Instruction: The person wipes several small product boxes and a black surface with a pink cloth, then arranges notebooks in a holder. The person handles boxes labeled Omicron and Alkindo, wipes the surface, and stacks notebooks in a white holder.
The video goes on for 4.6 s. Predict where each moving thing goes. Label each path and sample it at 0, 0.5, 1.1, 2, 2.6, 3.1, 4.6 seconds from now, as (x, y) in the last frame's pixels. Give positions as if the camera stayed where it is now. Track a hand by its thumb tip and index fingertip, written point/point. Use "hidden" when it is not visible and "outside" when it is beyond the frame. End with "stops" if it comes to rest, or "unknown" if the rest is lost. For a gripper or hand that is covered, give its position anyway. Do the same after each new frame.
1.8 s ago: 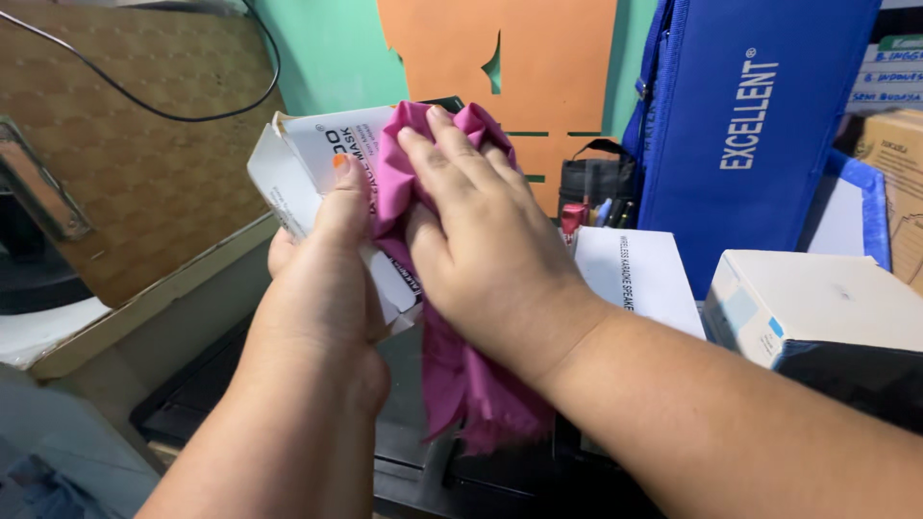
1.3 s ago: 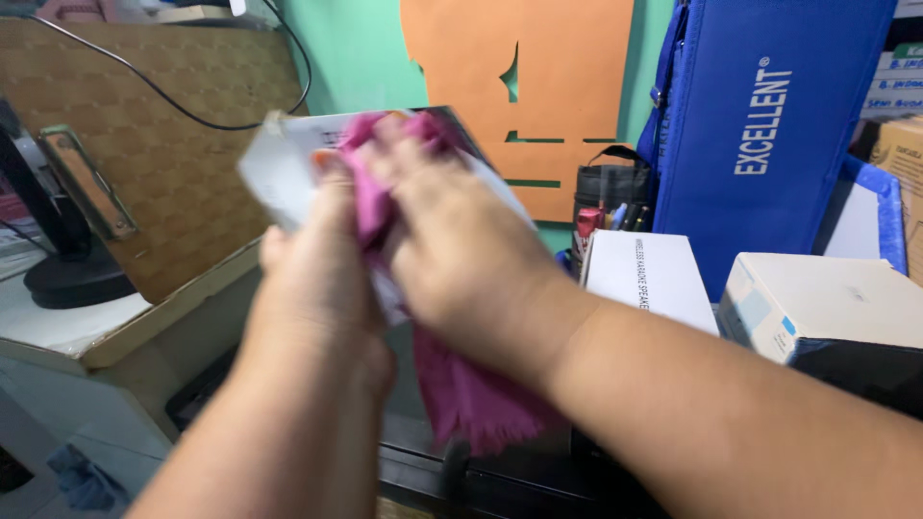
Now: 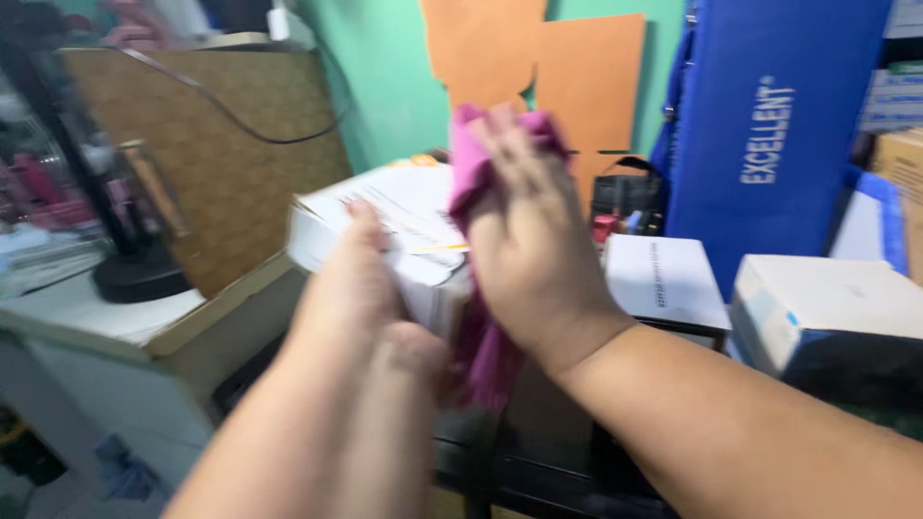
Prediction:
white Alkindo face mask box: (397, 238) (400, 215) (458, 279) (436, 289) (444, 233) (373, 247) (517, 111)
pink cloth: (483, 252) (455, 296) (630, 318) (595, 362) (500, 341) (435, 294) (507, 435)
left hand: (347, 182)/(382, 189) (348, 198)/(384, 210) (365, 231)/(411, 264) (461, 286)/(468, 197) (389, 189)/(368, 201) (337, 170)/(377, 197) (569, 130)/outside
right hand: (470, 217)/(470, 139) (461, 191)/(487, 117) (544, 156)/(519, 198) (514, 174)/(471, 214) (449, 234)/(499, 168) (402, 333)/(394, 175) (490, 365)/(490, 356)

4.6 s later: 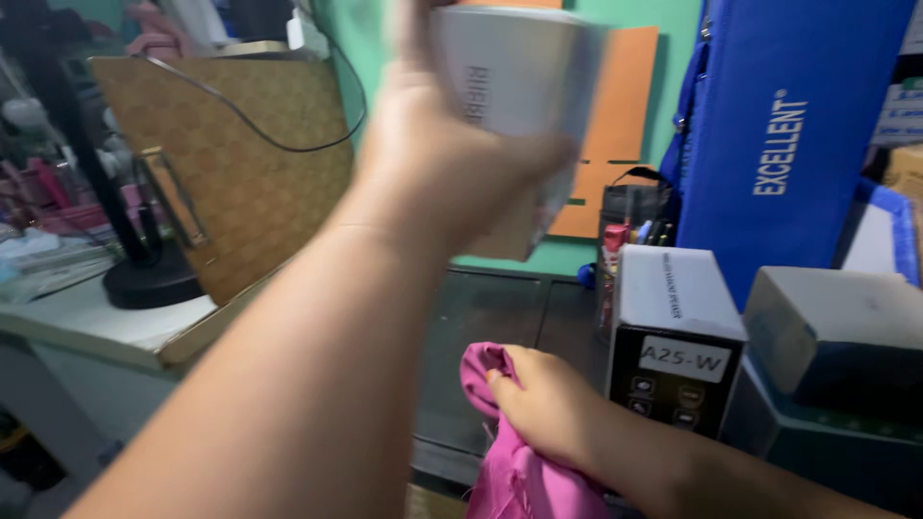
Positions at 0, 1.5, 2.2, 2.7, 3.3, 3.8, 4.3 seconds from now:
white Alkindo face mask box: (516, 123) (685, 237) (685, 237) hidden hidden hidden hidden
pink cloth: (512, 447) outside (489, 374) (511, 325) (395, 305) (399, 305) (536, 306)
black hair tie: hidden (394, 357) (368, 336) (364, 324) hidden hidden hidden
left hand: (573, 146)/outside (612, 266)/(573, 157) (366, 357)/(362, 336) (365, 333)/(358, 328) (349, 320)/(342, 323) (319, 317)/(311, 303) (330, 323)/(323, 302)
right hand: (493, 377)/(493, 367) outside (452, 355)/(477, 313) (482, 296)/(507, 276) (378, 271)/(376, 261) (387, 301)/(380, 289) (513, 296)/(532, 284)

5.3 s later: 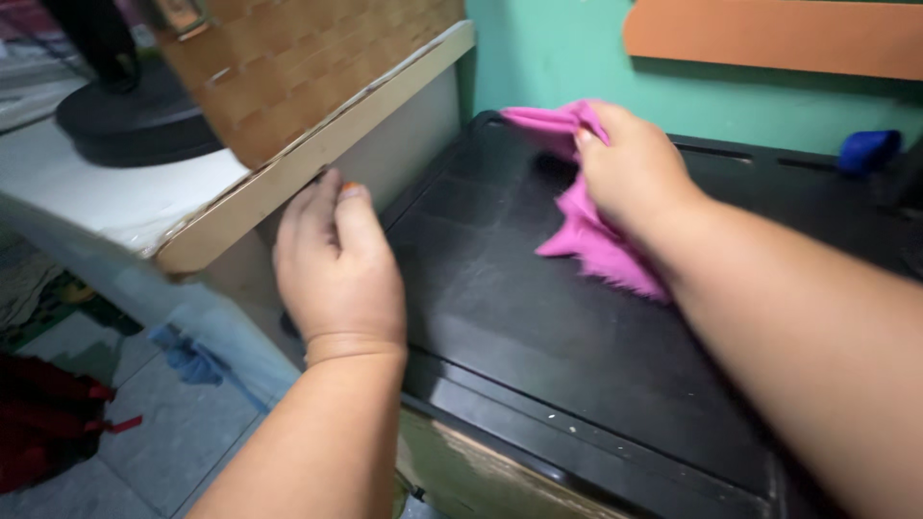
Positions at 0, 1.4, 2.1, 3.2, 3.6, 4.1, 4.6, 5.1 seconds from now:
pink cloth: (588, 195) (626, 226) (710, 188) (524, 127) (511, 172) (518, 215) (544, 247) (697, 171)
black hair tie: hidden (348, 213) (372, 206) (361, 195) (346, 185) (354, 193) (354, 209) (336, 216)
left hand: (350, 190)/(335, 174) (316, 194)/(352, 211) (372, 215)/(370, 214) (372, 213)/(368, 206) (361, 207)/(354, 203) (361, 206)/(361, 207) (355, 211)/(361, 232) (352, 210)/(357, 219)
right hand: (578, 135)/(568, 121) (603, 161)/(577, 135) (651, 191)/(685, 153) (491, 140)/(496, 103) (501, 201)/(493, 180) (497, 256)/(486, 203) (508, 297)/(505, 233) (668, 173)/(692, 145)

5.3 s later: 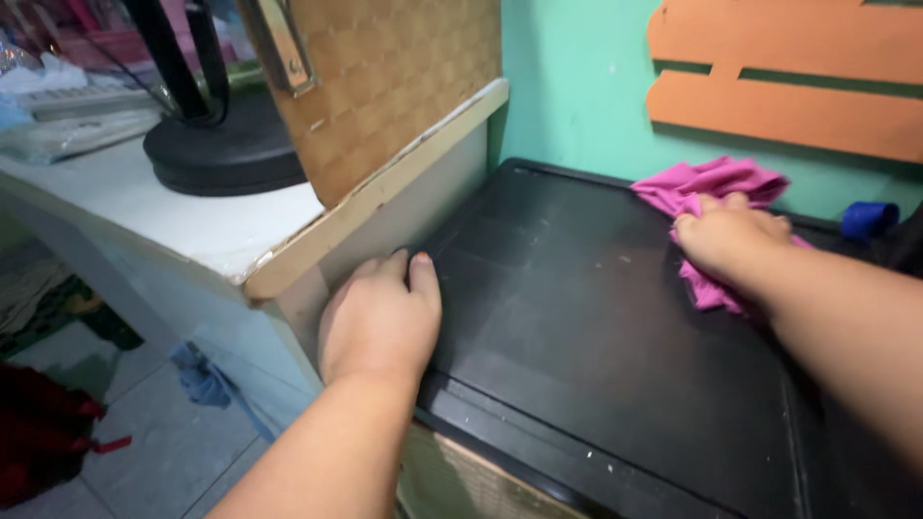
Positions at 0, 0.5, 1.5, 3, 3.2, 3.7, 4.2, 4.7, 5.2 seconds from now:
pink cloth: (717, 216) (576, 316) (556, 382) (582, 294) (723, 252) (705, 228) (520, 263) (512, 257) (590, 253)
black hair tie: (407, 258) (413, 257) (405, 239) (405, 262) (412, 245) (407, 234) stops
left hand: (415, 255)/(405, 268) (416, 254)/(410, 253) (384, 241)/(402, 240) (396, 258)/(401, 271) (398, 259)/(398, 274) (402, 252)/(404, 241) (407, 251)/(393, 231) (411, 245)/(400, 223) (405, 248)/(403, 235)
right hand: (673, 215)/(688, 191) (551, 360)/(538, 296) (529, 487)/(489, 389) (561, 347)/(547, 296) (661, 261)/(672, 242) (654, 236)/(675, 206) (505, 288)/(489, 265) (475, 305)/(463, 249) (547, 284)/(553, 255)

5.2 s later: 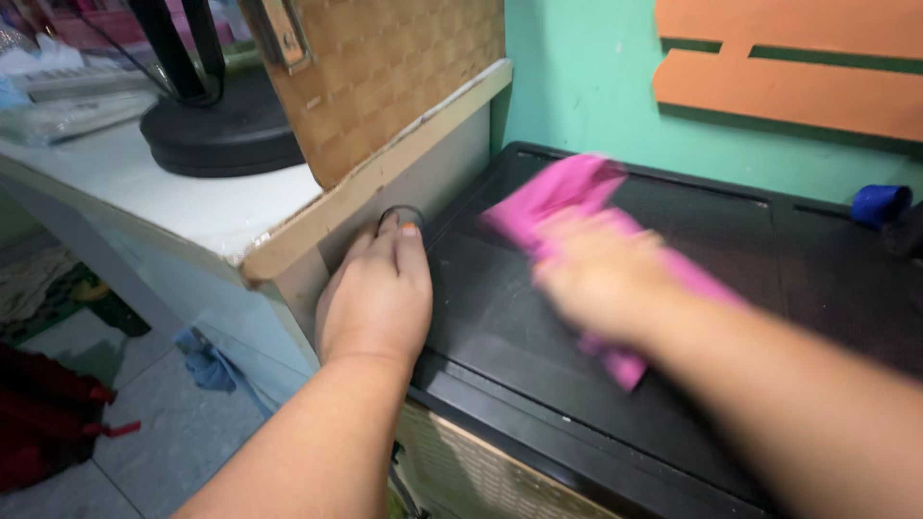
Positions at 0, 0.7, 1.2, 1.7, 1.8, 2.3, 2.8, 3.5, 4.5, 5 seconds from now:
pink cloth: (591, 238) (825, 294) (591, 398) (600, 305) (700, 239) (616, 244) (515, 236) (561, 189) (560, 257) (522, 250)
black hair tie: (401, 219) (415, 235) (420, 254) (419, 242) (414, 242) (395, 247) (384, 238) (391, 222) (389, 237) (400, 231)
left hand: (402, 233)/(400, 221) (401, 233)/(398, 235) (417, 249)/(399, 232) (416, 251)/(399, 230) (414, 253)/(399, 231) (417, 254)/(398, 231) (428, 254)/(382, 219) (439, 257)/(391, 221) (437, 269)/(388, 232) (435, 257)/(400, 225)
right hand: (547, 271)/(554, 241) (756, 308)/(793, 269) (586, 454)/(559, 394) (636, 307)/(591, 265) (724, 236)/(697, 191) (575, 292)/(578, 262) (489, 267)/(482, 228) (529, 207)/(533, 177) (522, 279)/(522, 240) (478, 295)/(473, 245)

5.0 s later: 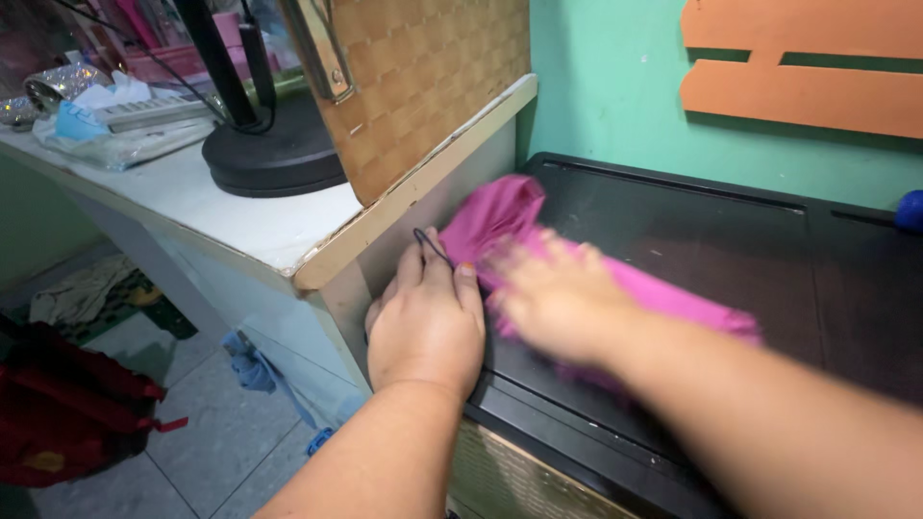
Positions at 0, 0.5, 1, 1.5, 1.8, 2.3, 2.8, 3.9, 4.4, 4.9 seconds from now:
white Alkindo face mask box: outside outside outside outside outside outside (778, 83) (563, 177) (521, 143) (535, 135)
pink cloth: (548, 259) (591, 265) (714, 337) outside outside outside stops
black hair tie: (431, 247) (430, 251) hidden hidden hidden hidden outside hidden hidden hidden
left hand: (463, 269)/(429, 238) (455, 262)/(422, 238) (533, 289)/(529, 309) (883, 440)/(802, 401) outside unknown
right hand: (505, 304)/(499, 255) (529, 315)/(534, 247) (735, 371)/(717, 355) outside unknown

